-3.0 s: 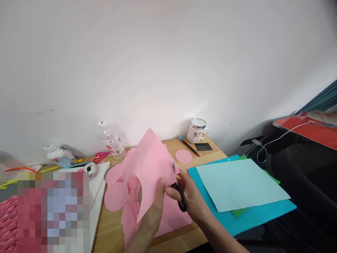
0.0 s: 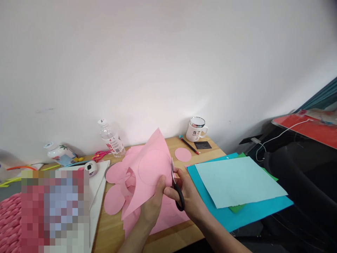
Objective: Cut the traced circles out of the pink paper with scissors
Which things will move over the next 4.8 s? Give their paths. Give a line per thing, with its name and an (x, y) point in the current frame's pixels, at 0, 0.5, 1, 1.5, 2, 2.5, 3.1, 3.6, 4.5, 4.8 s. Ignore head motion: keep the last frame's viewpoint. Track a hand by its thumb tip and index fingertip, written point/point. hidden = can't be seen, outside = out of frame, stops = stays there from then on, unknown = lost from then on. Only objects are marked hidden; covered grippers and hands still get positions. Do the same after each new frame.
left hand: (161, 176)/(159, 172) (162, 175)/(163, 184) (163, 176)/(164, 194) (162, 177)/(158, 177) (163, 176)/(161, 176) (164, 175)/(165, 188) (162, 175)/(159, 182) (164, 176)/(161, 175) (163, 176)/(163, 185) (162, 176)/(161, 182)
right hand: (163, 192)/(167, 172) (163, 188)/(168, 174) (162, 186)/(168, 176) (163, 188)/(167, 167) (163, 190)/(168, 177) (163, 187)/(170, 179) (163, 187)/(170, 179) (165, 187)/(168, 174) stops

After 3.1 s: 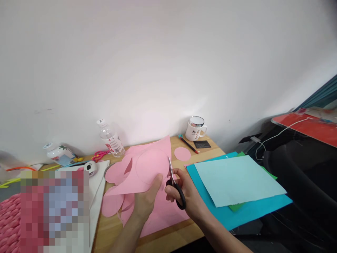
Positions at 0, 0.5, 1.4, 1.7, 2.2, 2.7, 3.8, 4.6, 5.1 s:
left hand: (161, 174)/(158, 181) (163, 175)/(160, 175) (162, 176)/(162, 184) (161, 175)/(160, 181) (160, 175)/(158, 176) (163, 177)/(160, 171) (160, 176)/(160, 172) (162, 173)/(159, 178) (162, 174)/(160, 171)
right hand: (162, 186)/(169, 179) (163, 187)/(167, 173) (162, 185)/(167, 176) (163, 185)/(168, 176) (162, 186)/(168, 175) (162, 186)/(168, 172) (164, 188)/(169, 174) (156, 189)/(164, 180) (158, 195)/(166, 179)

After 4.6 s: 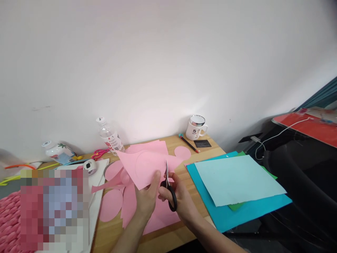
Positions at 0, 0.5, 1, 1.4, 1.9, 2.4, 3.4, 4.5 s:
left hand: (163, 172)/(159, 177) (162, 173)/(160, 169) (160, 172)/(158, 167) (161, 172)/(157, 175) (159, 172)/(157, 176) (160, 168)/(157, 171) (162, 168)/(160, 173) (159, 166)/(156, 163)
right hand: (155, 188)/(164, 179) (158, 194)/(165, 178) (158, 191)/(165, 182) (158, 189)/(165, 182) (158, 190)/(164, 184) (157, 190)/(165, 185) (158, 187)/(167, 190) (162, 186)/(167, 183)

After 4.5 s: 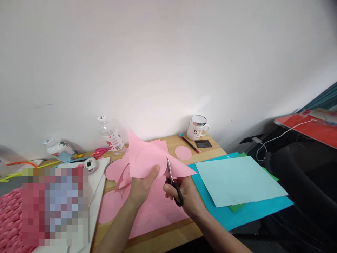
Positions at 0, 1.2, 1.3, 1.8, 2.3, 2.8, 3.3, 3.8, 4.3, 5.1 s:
black-handled scissors: (172, 181) (170, 183) stops
left hand: (159, 165)/(156, 163) (159, 167)/(160, 172) (159, 167)/(159, 172) (163, 171)/(159, 179) (158, 168)/(155, 163) (156, 169)/(155, 167) (156, 170)/(153, 167) (156, 171)/(153, 169) stops
right hand: (163, 186)/(167, 182) (168, 178)/(158, 183) (167, 178)/(159, 182) (160, 181)/(158, 185) (160, 186)/(163, 187) (158, 186)/(161, 188) (157, 192)/(165, 190) (155, 195)/(164, 191) (156, 193)/(165, 191) (159, 191)/(164, 190)

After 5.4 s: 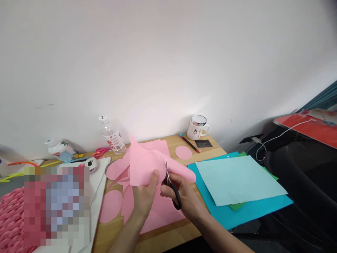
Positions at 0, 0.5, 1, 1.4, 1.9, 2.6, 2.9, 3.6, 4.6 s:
black-handled scissors: (168, 182) (169, 182) (169, 182) (178, 183) (169, 182) stops
pink paper sheet with traced circles: (150, 165) (149, 165) (149, 163) (162, 158) (154, 161) (153, 161) stops
left hand: (157, 170)/(155, 169) (156, 170)/(155, 170) (158, 170)/(156, 180) (164, 169)/(161, 163) (159, 171)/(157, 176) (156, 169)/(155, 180) (156, 171)/(155, 182) (154, 170)/(154, 180) (156, 167)/(156, 176)
right hand: (159, 189)/(166, 191) (158, 187)/(165, 193) (158, 186)/(162, 190) (164, 182)/(173, 184) (159, 184)/(162, 187) (156, 186)/(161, 182) (156, 188)/(163, 184) (157, 187)/(164, 187) (155, 186)/(163, 190)

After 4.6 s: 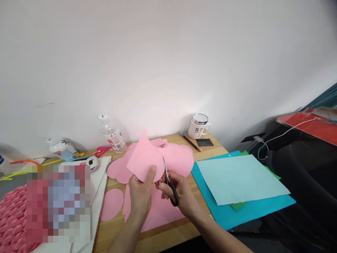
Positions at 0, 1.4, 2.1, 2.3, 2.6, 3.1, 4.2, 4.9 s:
left hand: (156, 166)/(156, 175) (158, 169)/(153, 182) (160, 170)/(158, 183) (161, 171)/(158, 185) (160, 171)/(157, 186) (159, 171)/(154, 186) (155, 167)/(155, 185) (159, 173)/(155, 188)

